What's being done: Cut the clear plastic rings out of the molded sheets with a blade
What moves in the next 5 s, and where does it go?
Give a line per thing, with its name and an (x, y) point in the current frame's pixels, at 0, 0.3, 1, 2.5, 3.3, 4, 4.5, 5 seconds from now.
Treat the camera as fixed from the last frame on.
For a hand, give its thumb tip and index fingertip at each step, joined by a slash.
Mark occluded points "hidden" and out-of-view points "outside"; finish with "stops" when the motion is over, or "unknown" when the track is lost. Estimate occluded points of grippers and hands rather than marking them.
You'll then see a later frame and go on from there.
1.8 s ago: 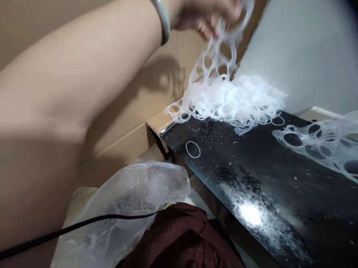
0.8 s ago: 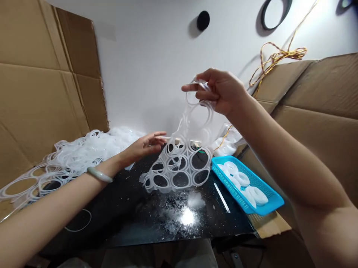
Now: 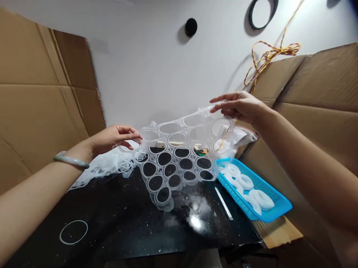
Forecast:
clear molded ring sheet: (176, 153) (172, 145) (171, 147) (170, 164) (165, 154) (172, 150) (168, 180) (169, 178)
left hand: (140, 136)/(140, 139) (135, 127)/(135, 131) (133, 116)/(130, 112) (163, 166)/(164, 158) (138, 102)/(141, 106) (142, 146)/(144, 147) (129, 219)/(139, 217) (131, 214)/(139, 209)
right hand: (216, 107)/(212, 104) (215, 115)/(212, 114) (221, 111)/(223, 111) (164, 106)/(166, 115) (210, 106)/(209, 109) (208, 142)/(207, 144) (209, 205)/(205, 208) (216, 201)/(210, 201)

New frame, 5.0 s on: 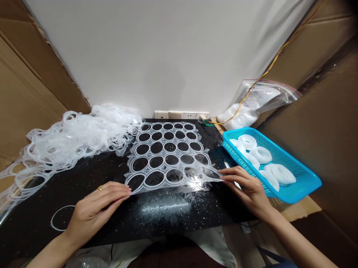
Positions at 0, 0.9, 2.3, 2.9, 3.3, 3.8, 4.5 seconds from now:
slim metal blade: (228, 166) (229, 170) (167, 176) (147, 180) (152, 166) (161, 179) (160, 191)
left hand: (123, 201)/(132, 197) (155, 230)/(161, 199) (134, 224)/(143, 210) stops
right hand: (227, 182)/(220, 181) (237, 184)/(230, 177) (153, 182)/(155, 185) (150, 186)/(150, 183) (152, 181)/(150, 181) (140, 193)/(141, 196) (137, 201)/(138, 204)

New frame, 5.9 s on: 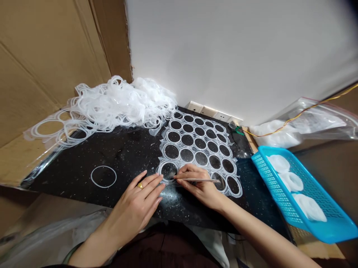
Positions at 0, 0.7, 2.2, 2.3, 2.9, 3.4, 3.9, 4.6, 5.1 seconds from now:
clear molded ring sheet: (199, 149) (200, 150) (217, 114) (220, 103) (203, 152) stops
slim metal blade: (197, 180) (261, 204) outside outside (321, 212) (304, 238) (195, 168) (182, 168) (183, 171)
left hand: (158, 198)/(169, 188) (161, 174)/(164, 175) (207, 4)/(202, 29) (213, 4)/(206, 23) (166, 165)/(175, 170) (158, 190)/(171, 182) (157, 194)/(169, 189) stops
right hand: (180, 181)/(174, 180) (240, 180)/(230, 174) outside outside (286, 186)/(277, 186) (274, 205)/(263, 189) (177, 169)/(169, 171) (166, 172)/(167, 175) (167, 174)/(167, 178)

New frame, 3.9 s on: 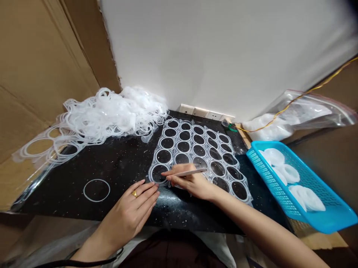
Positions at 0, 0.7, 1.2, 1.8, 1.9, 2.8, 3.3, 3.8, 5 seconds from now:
slim metal blade: (186, 173) (175, 173) (175, 176) (176, 198) (175, 199) (181, 150) (181, 153) (178, 154) (181, 136)
left hand: (152, 202)/(163, 196) (153, 203)/(162, 194) (153, 204)/(162, 195) (150, 205)/(159, 195) (149, 205)/(159, 196) (163, 182)/(170, 174) (162, 182)/(170, 174) (160, 184)/(169, 173) (167, 168)/(172, 160)
right hand: (168, 176)/(161, 178) (159, 179)/(161, 182) (160, 181)/(161, 185) (161, 186)/(156, 186) (161, 183)/(155, 182) (165, 159)/(167, 158) (165, 161)/(166, 162) (164, 161)/(164, 163) (170, 141)/(168, 141)

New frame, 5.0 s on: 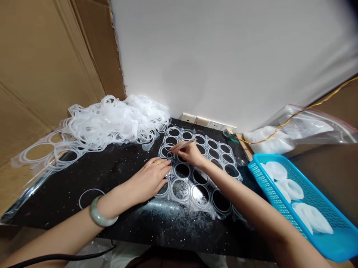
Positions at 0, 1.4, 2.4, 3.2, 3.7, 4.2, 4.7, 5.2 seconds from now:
slim metal blade: (183, 146) (188, 146) (182, 149) (191, 114) (185, 134) (184, 137) (181, 113) (186, 118)
left hand: (167, 179)/(173, 170) (167, 156)/(168, 159) (169, 170)/(170, 168) (170, 168)/(170, 167) (172, 158)/(175, 153) (173, 158)/(175, 152) (172, 160)/(175, 153) (171, 137)/(168, 122)
right hand: (172, 151)/(170, 151) (175, 155)/(175, 154) (171, 154)/(171, 156) (181, 117)/(179, 118) (174, 142)/(174, 144) (174, 143)/(173, 145) (175, 113)/(172, 114) (174, 127)/(174, 129)

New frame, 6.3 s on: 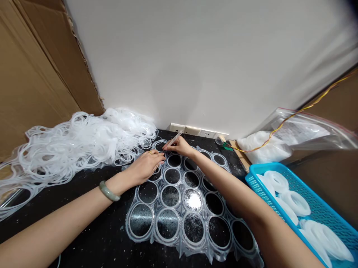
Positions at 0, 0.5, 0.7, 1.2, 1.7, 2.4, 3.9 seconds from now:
slim metal blade: (174, 140) (173, 140) (173, 140) (173, 141) (172, 141) hidden (185, 222)
left hand: (164, 161)/(167, 160) (163, 161)/(167, 160) (163, 161)/(167, 160) (159, 160)/(165, 159) (159, 160)/(166, 158) (159, 159)/(165, 160) outside

